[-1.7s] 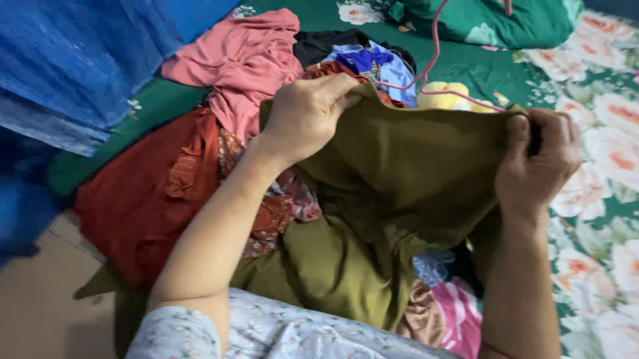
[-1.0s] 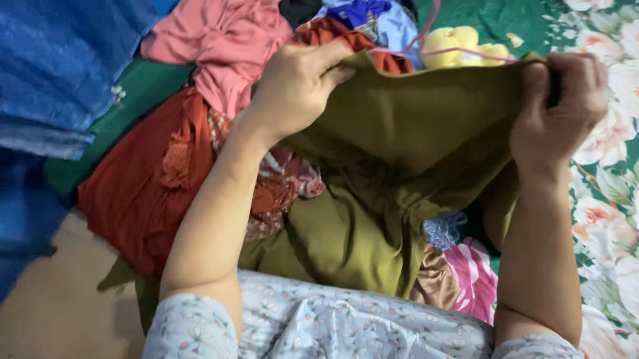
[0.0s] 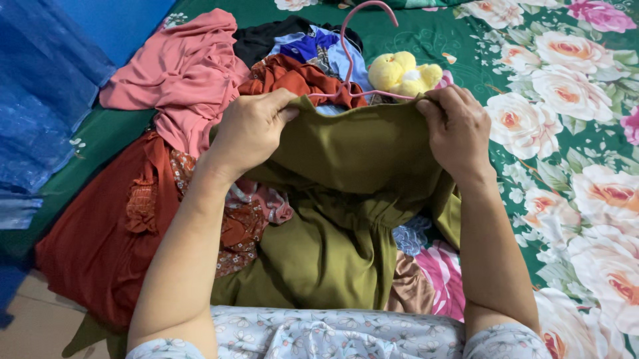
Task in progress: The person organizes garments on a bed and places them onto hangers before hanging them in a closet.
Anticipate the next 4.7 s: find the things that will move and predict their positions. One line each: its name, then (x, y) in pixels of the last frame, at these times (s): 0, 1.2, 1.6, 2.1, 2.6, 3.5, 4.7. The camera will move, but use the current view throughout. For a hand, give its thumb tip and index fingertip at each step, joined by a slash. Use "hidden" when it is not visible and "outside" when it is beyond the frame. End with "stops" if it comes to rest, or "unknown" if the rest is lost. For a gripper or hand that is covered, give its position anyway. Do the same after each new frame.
olive green dress: (344, 204) (345, 200) (339, 201) (345, 201) (349, 201) (352, 178) outside
pink plastic hanger: (349, 82) (352, 81) (349, 84) (359, 83) (362, 82) (392, 74) outside
left hand: (298, 111)/(299, 102) (297, 113)/(300, 104) (298, 118)/(300, 106) (303, 113)/(304, 105) (309, 108)/(309, 95) (325, 96)/(333, 86) outside
right hand: (422, 103)/(430, 99) (425, 101)/(432, 97) (428, 100)/(435, 96) (433, 101)/(440, 103) (425, 108)/(435, 106) (439, 96)/(442, 87) outside

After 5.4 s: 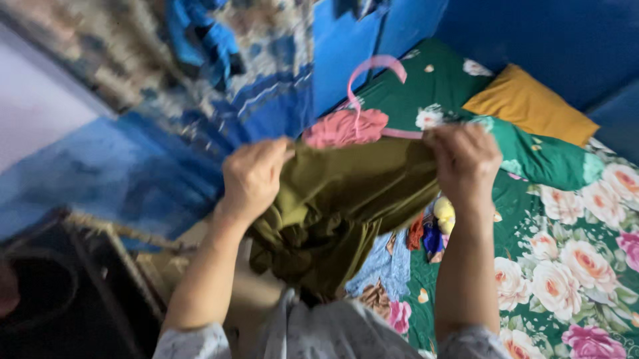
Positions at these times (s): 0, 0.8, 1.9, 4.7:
olive green dress: (334, 209) (264, 188) (321, 161) (381, 154)
pink plastic hanger: (357, 118) (266, 25) outside hidden
left hand: (287, 149)/(284, 140) (172, 99)/(128, 65) (158, 57)/(151, 49) unknown
right hand: (432, 137)/(436, 133) (373, 50)/(375, 48) (533, 67)/(534, 58) (575, 235)/(596, 209)

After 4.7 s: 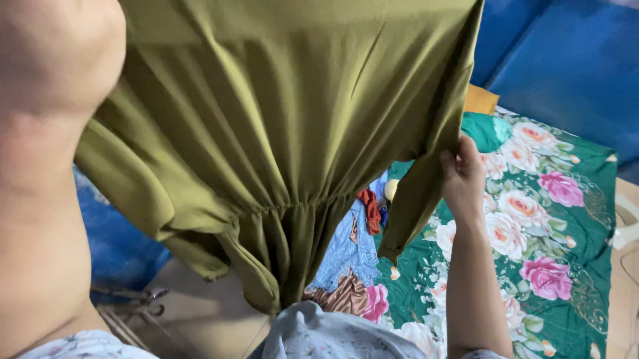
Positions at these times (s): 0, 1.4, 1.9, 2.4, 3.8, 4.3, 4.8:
olive green dress: (290, 130) (346, 211) (593, 336) hidden hidden hidden hidden
pink plastic hanger: hidden (412, 113) outside hidden hidden hidden hidden
right hand: (441, 150)/(447, 127) (513, 183)/(523, 181) outside outside unknown

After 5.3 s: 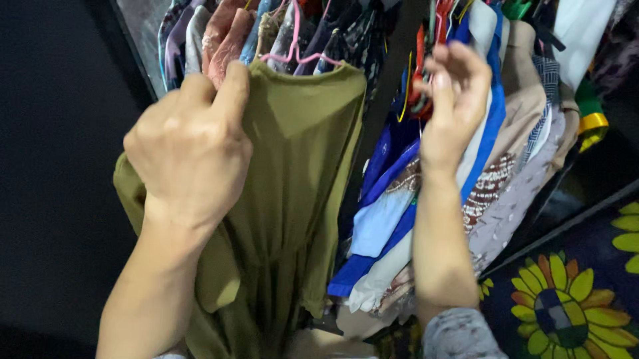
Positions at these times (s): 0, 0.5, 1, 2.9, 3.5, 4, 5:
olive green dress: (275, 204) (286, 185) (301, 194) (301, 197) (293, 207) stops
pink plastic hanger: (295, 50) (296, 15) (282, 7) hidden hidden hidden hidden
blue plastic hanger: hidden hidden (345, 52) hidden hidden (355, 104) outside
left hand: (215, 99)/(238, 63) (231, 44)/(249, 29) (217, 48)/(235, 17) (407, 30)/(404, 32) (401, 42)/(397, 44) (363, 47)/(356, 50) outside
right hand: (441, 77)/(453, 51) (378, 18)/outside (339, 5)/(347, 19) (414, 84)/(417, 66) (404, 93)/(405, 77) (424, 86)/(424, 74) outside

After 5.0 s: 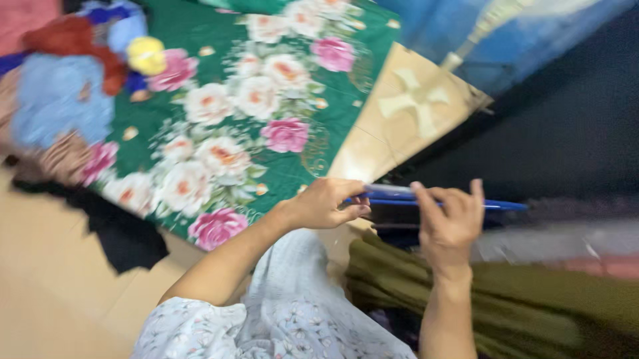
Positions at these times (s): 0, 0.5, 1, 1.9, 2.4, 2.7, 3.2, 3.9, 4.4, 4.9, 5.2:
blue plastic hanger: (404, 197) (218, 184) outside outside outside outside outside outside outside outside (21, 33)
rust red garment with floral trim: (70, 42) (70, 42) (70, 42) (70, 42) (70, 42) (70, 42) (70, 42) (70, 42) (70, 42) (96, 83) (87, 103)
salmon pink garment: (22, 20) (22, 20) (22, 20) (22, 20) (22, 20) (22, 20) (22, 20) (22, 20) (22, 20) (19, 49) (10, 69)
left hand: (365, 207)/(374, 191) (207, 194)/(210, 179) outside outside outside outside outside outside (15, 36)/(6, 23) outside (24, 39)/(27, 35)
right hand: (423, 201)/(418, 187) (235, 180)/(214, 166) (17, 180)/outside outside outside outside outside outside (62, 58)/(62, 36) (96, 98)/(98, 99) (82, 89)/(96, 84)

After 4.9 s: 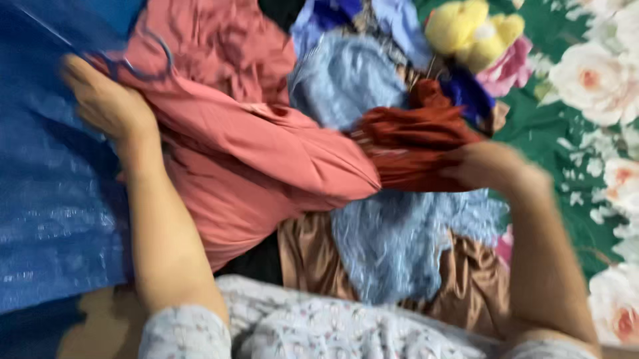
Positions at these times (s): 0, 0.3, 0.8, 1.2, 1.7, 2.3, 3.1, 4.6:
blue plastic hanger: (115, 62) (253, 108) (189, 69) (53, 80) (323, 81) (156, 68) (388, 118) (362, 94)
rust red garment with floral trim: (419, 145) (426, 189) (437, 139) (476, 128) (391, 139) (324, 129) (341, 145) (384, 141)
salmon pink garment: (250, 145) (267, 188) (262, 170) (224, 128) (247, 176) stops
left hand: (121, 70)/(107, 64) (263, 118)/(258, 109) (176, 102)/(183, 82) (72, 79)/(49, 49) (339, 87)/(351, 74) (166, 46)/(162, 25) (378, 126)/(392, 117) (377, 115)/(381, 101)
right hand: (457, 171)/(442, 172) (429, 165)/(438, 145) (465, 115)/(474, 113) outside (479, 122)/(466, 114) (442, 146)/(439, 141) (402, 178)/(402, 180) (494, 122)/(487, 100)

